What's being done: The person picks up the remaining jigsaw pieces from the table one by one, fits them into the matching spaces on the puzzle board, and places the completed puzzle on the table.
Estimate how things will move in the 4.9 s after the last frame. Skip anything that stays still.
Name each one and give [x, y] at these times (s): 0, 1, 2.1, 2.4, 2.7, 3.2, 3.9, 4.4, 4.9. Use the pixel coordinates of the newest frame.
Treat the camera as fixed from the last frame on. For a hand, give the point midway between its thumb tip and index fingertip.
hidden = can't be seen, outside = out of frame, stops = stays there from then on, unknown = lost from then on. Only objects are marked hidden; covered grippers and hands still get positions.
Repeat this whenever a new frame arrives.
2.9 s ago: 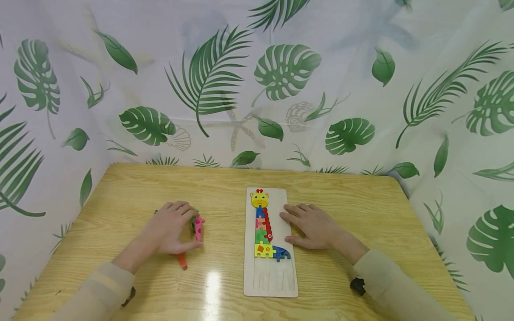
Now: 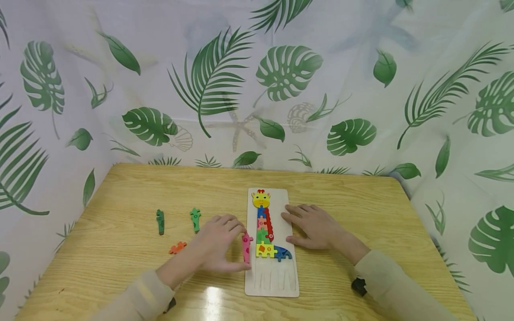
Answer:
pink giraffe leg puzzle piece: [247, 247] [257, 259] [259, 267] stops
left hand: [257, 241] [267, 251] [269, 258] [270, 258] [270, 259] stops

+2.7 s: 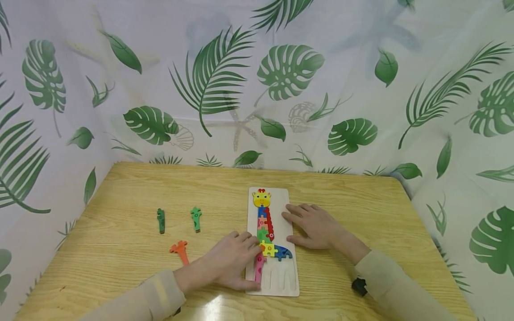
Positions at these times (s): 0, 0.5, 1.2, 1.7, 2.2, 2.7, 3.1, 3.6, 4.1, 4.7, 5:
left hand: [270, 258] [270, 260] [269, 261] [269, 261] [269, 262] [269, 258] [268, 254] [263, 247] [255, 240] [241, 227] [235, 220]

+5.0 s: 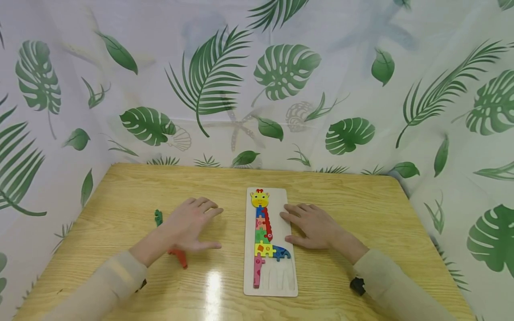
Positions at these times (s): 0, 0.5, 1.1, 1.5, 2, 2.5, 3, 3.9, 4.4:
light green giraffe leg puzzle piece: [194, 220] [194, 220] [194, 220] [194, 220] [194, 219] [194, 220] [194, 219] [201, 221] [211, 225]
left hand: [233, 221] [221, 215] [212, 213] [209, 214] [209, 215] [209, 215] [209, 215] [215, 216] [224, 219]

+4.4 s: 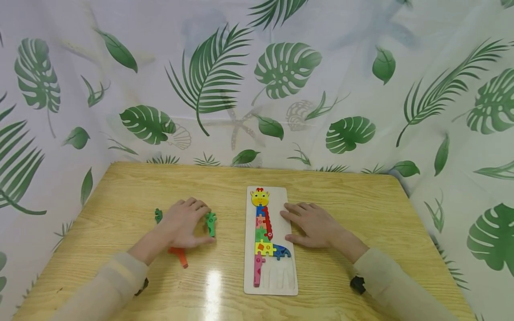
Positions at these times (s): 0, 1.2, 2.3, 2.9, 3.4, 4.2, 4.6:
light green giraffe leg puzzle piece: [211, 224] [232, 237] [246, 246] [253, 254] [261, 259] [264, 263] [264, 265]
left hand: [225, 218] [245, 229] [258, 239] [265, 244] [271, 250] [274, 254] [275, 255]

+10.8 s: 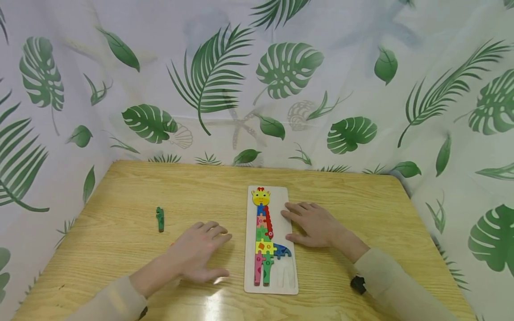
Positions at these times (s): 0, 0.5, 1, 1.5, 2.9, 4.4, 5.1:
orange giraffe leg puzzle piece: [181, 251] [181, 251] [181, 251] [181, 251] [182, 250] [188, 252] [198, 254]
left hand: [241, 245] [227, 240] [214, 240] [199, 242] [196, 248] [201, 246] [211, 248]

